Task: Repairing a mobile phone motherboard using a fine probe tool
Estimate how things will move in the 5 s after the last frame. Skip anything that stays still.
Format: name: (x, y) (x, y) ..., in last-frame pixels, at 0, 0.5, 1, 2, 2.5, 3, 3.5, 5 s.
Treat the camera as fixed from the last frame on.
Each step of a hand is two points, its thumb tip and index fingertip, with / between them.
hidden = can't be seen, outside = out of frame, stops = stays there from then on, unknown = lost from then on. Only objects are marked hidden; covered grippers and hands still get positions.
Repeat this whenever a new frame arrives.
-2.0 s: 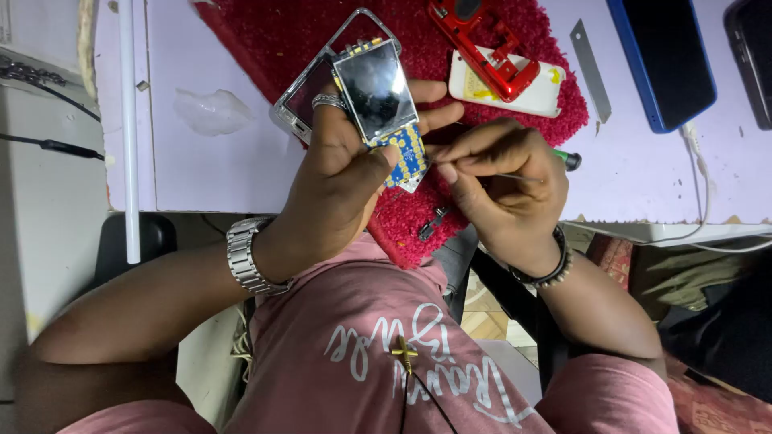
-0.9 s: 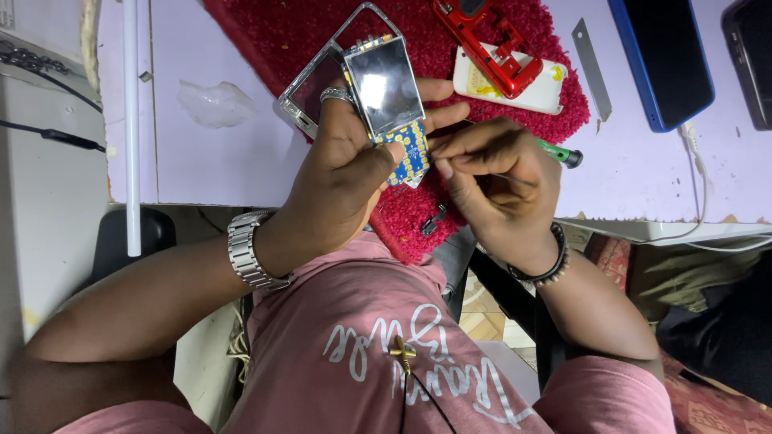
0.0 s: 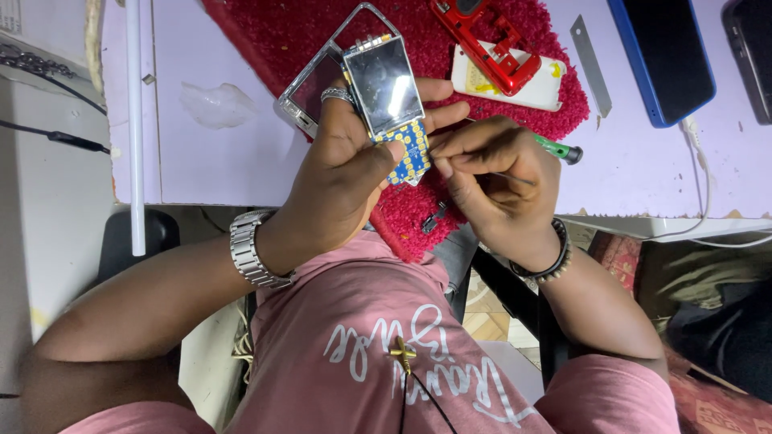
left hand: (408, 142)/(407, 86) (407, 139)/(408, 89) (410, 141)/(405, 94) (407, 143)/(407, 90) (406, 145)/(407, 85) (407, 146)/(407, 89) (409, 145)/(404, 91) (409, 150)/(426, 87)

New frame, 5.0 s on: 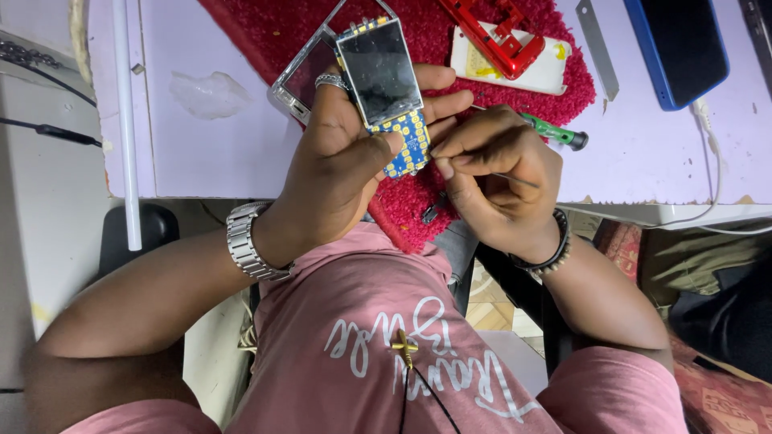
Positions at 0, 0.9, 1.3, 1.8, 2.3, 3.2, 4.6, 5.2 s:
blue phone motherboard with screen: (384, 94) (379, 94) (381, 95) (377, 94) (369, 89) (375, 87) (356, 102) (336, 104)
thin metal probe: (484, 169) (479, 166) (480, 167) (465, 185) (486, 166) (521, 153) (410, 204) (412, 198)
left hand: (405, 139)/(423, 73) (399, 138)/(421, 72) (395, 136)/(399, 79) (398, 128)/(411, 74) (394, 116)/(371, 46) (332, 59)/(373, 53) (288, 81)/(359, 13) (277, 80)/(364, 73)
right hand: (452, 167)/(467, 170) (449, 166)/(463, 166) (448, 168)/(463, 165) (432, 177)/(447, 186) (445, 150)/(472, 160) (486, 134)/(517, 148) (378, 200)/(396, 205) (383, 193)/(407, 201)

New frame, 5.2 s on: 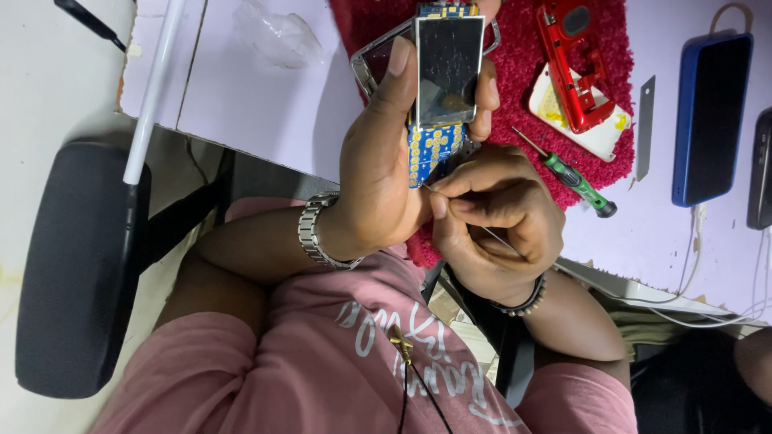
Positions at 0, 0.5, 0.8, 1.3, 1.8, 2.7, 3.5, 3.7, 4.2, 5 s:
left hand: (398, 46)/(485, 73) (392, 52)/(489, 18) (400, 49)/(496, 17) (398, 49)/(500, 22) (398, 53)/(495, 25) (398, 53)/(499, 26) (410, 51)/(513, 28) (409, 49)/(515, 27) (407, 51)/(513, 35) (391, 54)/(502, 27)
right hand: (439, 201)/(467, 219) (438, 204)/(466, 219) (438, 202)/(470, 220) (433, 203)/(465, 224) (431, 203)/(464, 225) (427, 206)/(459, 228) (432, 202)/(462, 225) (432, 203)/(463, 223) (430, 209)/(454, 228) (434, 208)/(464, 232)

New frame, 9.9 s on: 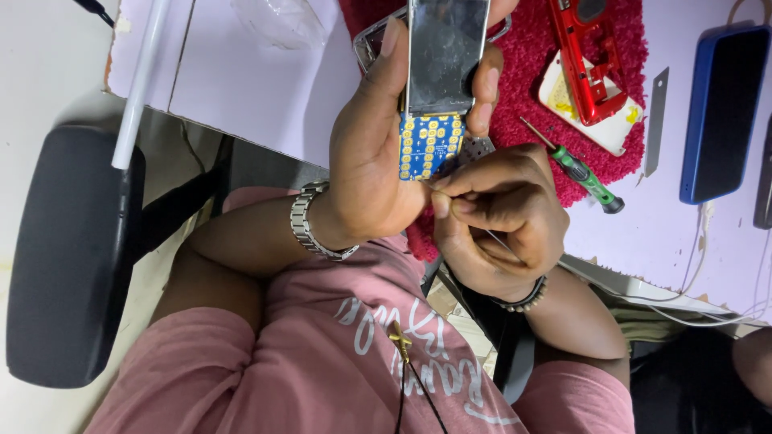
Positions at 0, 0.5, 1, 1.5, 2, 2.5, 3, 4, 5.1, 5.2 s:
thin metal probe: (473, 217) (489, 216) (481, 213) (474, 219) (476, 217) (473, 220) (473, 219) (468, 225) (474, 220) (473, 221)
right hand: (441, 197)/(471, 220) (460, 195)/(487, 216) (451, 191)/(481, 216) (445, 194)/(475, 224) (448, 188)/(476, 221) (447, 193)/(473, 222) (445, 193)/(476, 223) (441, 195)/(469, 233) (450, 194)/(474, 224) (450, 192)/(475, 225)

